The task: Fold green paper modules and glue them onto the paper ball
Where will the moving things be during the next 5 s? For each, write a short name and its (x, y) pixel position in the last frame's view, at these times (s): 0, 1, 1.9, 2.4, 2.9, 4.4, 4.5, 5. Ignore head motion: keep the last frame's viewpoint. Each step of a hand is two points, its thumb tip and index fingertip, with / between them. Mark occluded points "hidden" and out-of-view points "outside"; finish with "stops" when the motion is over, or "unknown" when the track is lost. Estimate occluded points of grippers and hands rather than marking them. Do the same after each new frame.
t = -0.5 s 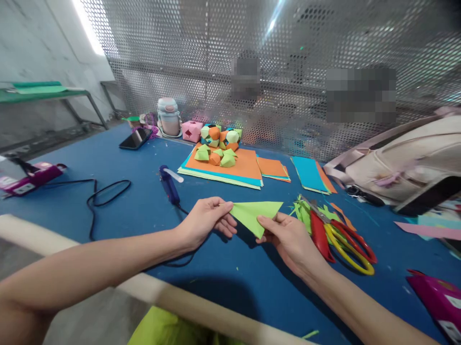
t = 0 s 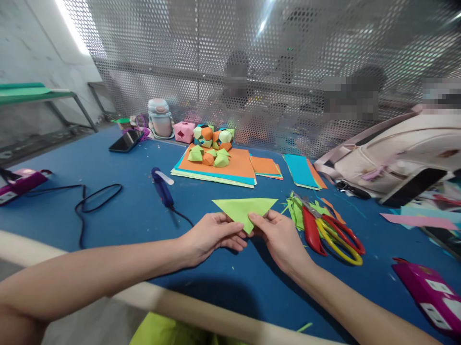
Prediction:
green origami paper sheet: (245, 211) (242, 221) (248, 242) (247, 235) (243, 224) (247, 229) (244, 225) (256, 224)
left hand: (247, 225)/(244, 229) (242, 241)/(241, 240) (245, 262)/(240, 260) (245, 253)/(238, 249) (247, 243)/(232, 239) (235, 216)/(227, 222) (234, 214)/(225, 219) (229, 206)/(218, 210)
right hand: (249, 213)/(248, 217) (280, 190)/(276, 193) (244, 217)/(258, 236) (254, 216)/(270, 236) (257, 220)/(272, 236) (283, 215)/(290, 226) (282, 206)/(281, 214) (271, 215)/(275, 222)

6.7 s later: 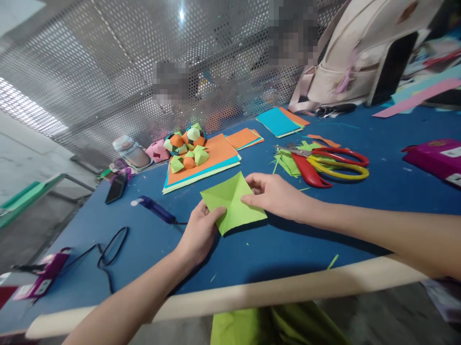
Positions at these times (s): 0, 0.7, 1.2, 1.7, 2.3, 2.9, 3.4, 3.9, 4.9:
green origami paper sheet: (233, 203) (228, 217) (229, 208) (234, 213) (235, 217) (238, 227) (241, 227) (240, 233) (235, 232)
left hand: (229, 205)/(228, 194) (221, 207)/(227, 199) (217, 200)/(218, 194) (222, 200)/(225, 195) (225, 203)/(229, 200) (217, 213)/(228, 203) (230, 212)/(231, 202) (232, 214)/(233, 221) (229, 213)/(230, 219)
right hand: (240, 199)/(238, 189) (241, 209)/(233, 210) (238, 191)/(245, 201) (238, 192)/(243, 200) (235, 195)/(240, 196) (233, 199)/(237, 204) (232, 204)/(234, 209) (231, 208)/(238, 213) (235, 209)/(234, 213)

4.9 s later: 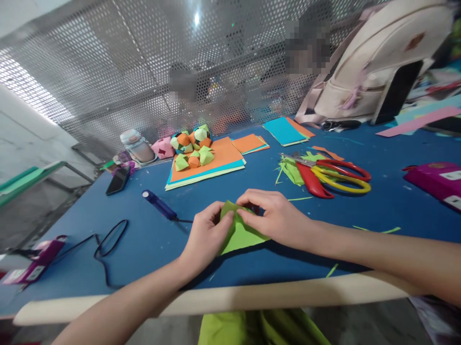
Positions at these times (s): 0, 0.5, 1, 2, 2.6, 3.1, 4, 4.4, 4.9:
left hand: (234, 213)/(234, 220) (234, 213)/(235, 218) (226, 220)/(236, 218) (239, 219)/(235, 214) (238, 219)/(235, 213) (239, 218)/(239, 216) (234, 225)/(235, 229) stops
right hand: (240, 209)/(238, 214) (242, 211)/(239, 215) (247, 213)/(237, 220) (243, 224)/(234, 225) (242, 214)/(241, 221) (244, 216)/(242, 224) (243, 218)/(242, 227) (243, 218)/(239, 230) (244, 219)/(240, 225)

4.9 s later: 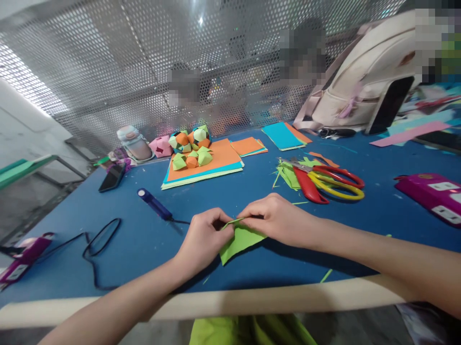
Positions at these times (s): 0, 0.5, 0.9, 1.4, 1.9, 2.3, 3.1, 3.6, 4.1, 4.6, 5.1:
green origami paper sheet: (239, 239) (238, 232) (239, 231) (239, 220) (242, 223) (244, 223) (240, 222) (240, 228) (238, 230) stops
left hand: (231, 228)/(233, 231) (231, 218)/(232, 225) (233, 222)/(229, 226) (230, 217)/(220, 219) (235, 218)/(225, 219) (233, 214)/(235, 225) (229, 211)/(224, 220) (226, 217)/(220, 222) (225, 216)/(217, 222) (225, 221)/(216, 225) (225, 221)/(216, 225)
right hand: (241, 221)/(236, 228) (241, 220)/(237, 221) (242, 211)/(238, 219) (240, 213)/(235, 216) (239, 212)/(231, 216) (240, 211)/(234, 216) (239, 209)/(240, 214) (239, 211)/(240, 217) (244, 220)/(226, 222) (239, 213)/(240, 219) (242, 218)/(232, 222)

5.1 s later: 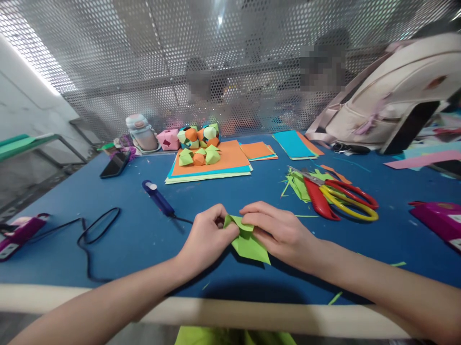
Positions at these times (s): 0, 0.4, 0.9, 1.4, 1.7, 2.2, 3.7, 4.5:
green origami paper sheet: (247, 239) (242, 233) (245, 229) (243, 228) (242, 233) (244, 234) (252, 238) (249, 229)
left hand: (232, 225)/(224, 228) (230, 223)/(222, 227) (230, 221)/(223, 225) (229, 221)/(222, 225) (229, 221)/(222, 225) (231, 220)/(223, 225) (241, 225)/(238, 228) (240, 218)/(237, 222)
right hand: (253, 225)/(242, 228) (251, 232)/(237, 228) (252, 235)/(236, 213) (248, 211)/(238, 224) (239, 218)/(231, 221) (252, 225)/(229, 216) (244, 214)/(244, 223) (244, 216)/(243, 224)

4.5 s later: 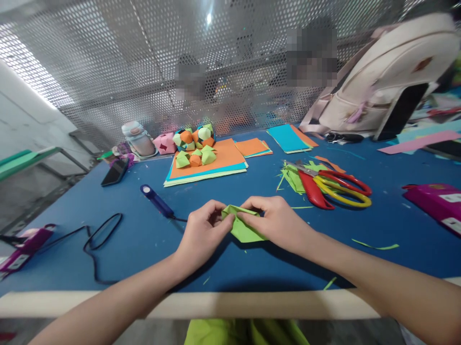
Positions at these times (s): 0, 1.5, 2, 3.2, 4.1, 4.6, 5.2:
green origami paper sheet: (243, 224) (245, 228) (243, 232) (234, 218) (230, 223) (233, 224) (235, 221)
left hand: (234, 214)/(231, 218) (232, 212)/(235, 225) (232, 223)/(237, 227) (236, 218)/(230, 217) (236, 216)/(229, 218) (229, 219)/(229, 221) (230, 212)/(235, 225)
right hand: (237, 212)/(238, 220) (241, 218)/(241, 220) (241, 218)/(246, 224) (238, 212)/(239, 213) (237, 214)/(228, 220) (235, 212)/(230, 217) (240, 209)/(236, 214)

